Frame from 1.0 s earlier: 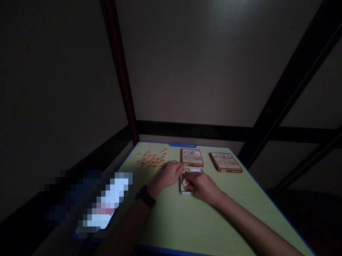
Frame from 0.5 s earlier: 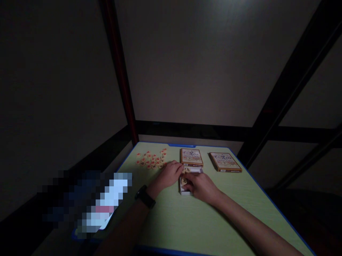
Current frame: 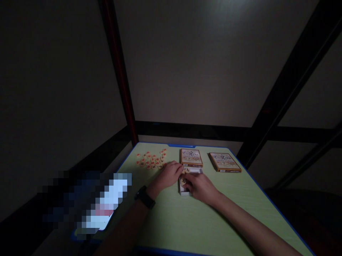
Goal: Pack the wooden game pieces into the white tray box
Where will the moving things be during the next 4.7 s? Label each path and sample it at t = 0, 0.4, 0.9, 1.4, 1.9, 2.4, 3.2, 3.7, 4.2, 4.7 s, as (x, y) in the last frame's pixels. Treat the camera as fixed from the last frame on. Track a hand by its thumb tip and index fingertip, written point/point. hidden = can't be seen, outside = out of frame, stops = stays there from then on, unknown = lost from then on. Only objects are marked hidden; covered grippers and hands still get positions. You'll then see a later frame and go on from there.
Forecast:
round wooden chess piece: hidden hidden hidden hidden hidden (186, 170) (194, 175) (190, 182) (188, 182) (187, 181)
round wooden chess piece: hidden hidden hidden hidden hidden (166, 164) (184, 173) (184, 173) (183, 173) (185, 175)
left hand: (182, 167)/(183, 172) (182, 167)/(183, 172) (152, 159)/(153, 161) (152, 168)/(155, 166) (153, 168)/(154, 167) (167, 166)/(167, 165) (182, 176)/(185, 173) (182, 176)/(184, 174) (182, 176)/(185, 174) (186, 178)/(187, 174)
right hand: (187, 186)/(180, 179) (188, 187)/(180, 181) (188, 176)/(184, 175) (167, 161)/(163, 161) (162, 162)/(162, 162) (190, 172)/(182, 170) (195, 180)/(192, 177) (191, 190)/(192, 182) (193, 186)/(191, 181) (191, 180)/(185, 173)

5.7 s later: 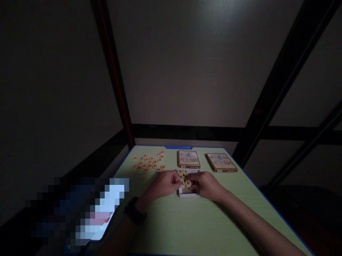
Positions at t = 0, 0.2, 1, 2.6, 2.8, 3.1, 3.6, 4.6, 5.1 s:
left hand: (178, 183)/(177, 184) (179, 186)/(177, 185) (179, 188)/(177, 187) (141, 159)/(143, 159) (140, 160)/(142, 159) (141, 161)/(143, 159) (160, 158)/(159, 157) stops
right hand: (193, 187)/(184, 182) (193, 187)/(185, 183) (192, 188)/(187, 185) (192, 175)/(189, 177) stops

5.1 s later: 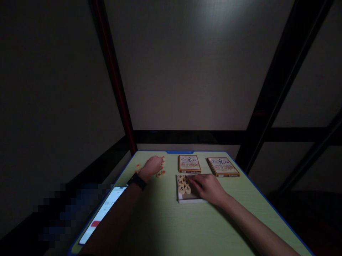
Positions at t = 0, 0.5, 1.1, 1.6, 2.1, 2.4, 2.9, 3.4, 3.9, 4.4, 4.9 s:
round wooden chess piece: hidden hidden (182, 175) (183, 177) (185, 176) (186, 175) (186, 174) (187, 179) (188, 187) (189, 195) (187, 196)
left hand: (160, 165)/(161, 165) (189, 175)/(192, 171) (182, 178)/(184, 174) (184, 179)/(185, 175) (185, 180)/(187, 175) (187, 179)/(188, 174) (187, 177)/(188, 173) (189, 182)/(191, 178) (189, 191)/(188, 188) (176, 202)/(172, 209) (176, 205)/(175, 210)
right hand: (191, 181)/(190, 184) (190, 174)/(186, 169) (194, 171)/(192, 167) (190, 180)/(189, 171) (190, 177)/(187, 171) (191, 176)/(189, 170) (192, 174)/(190, 170) (189, 178)/(188, 173) (186, 186)/(190, 181) (193, 195)/(192, 195) (194, 195)/(191, 197)

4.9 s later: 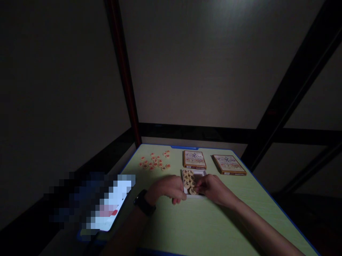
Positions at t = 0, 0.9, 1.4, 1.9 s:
left hand: (181, 199)/(180, 204) (184, 191)/(179, 195) stops

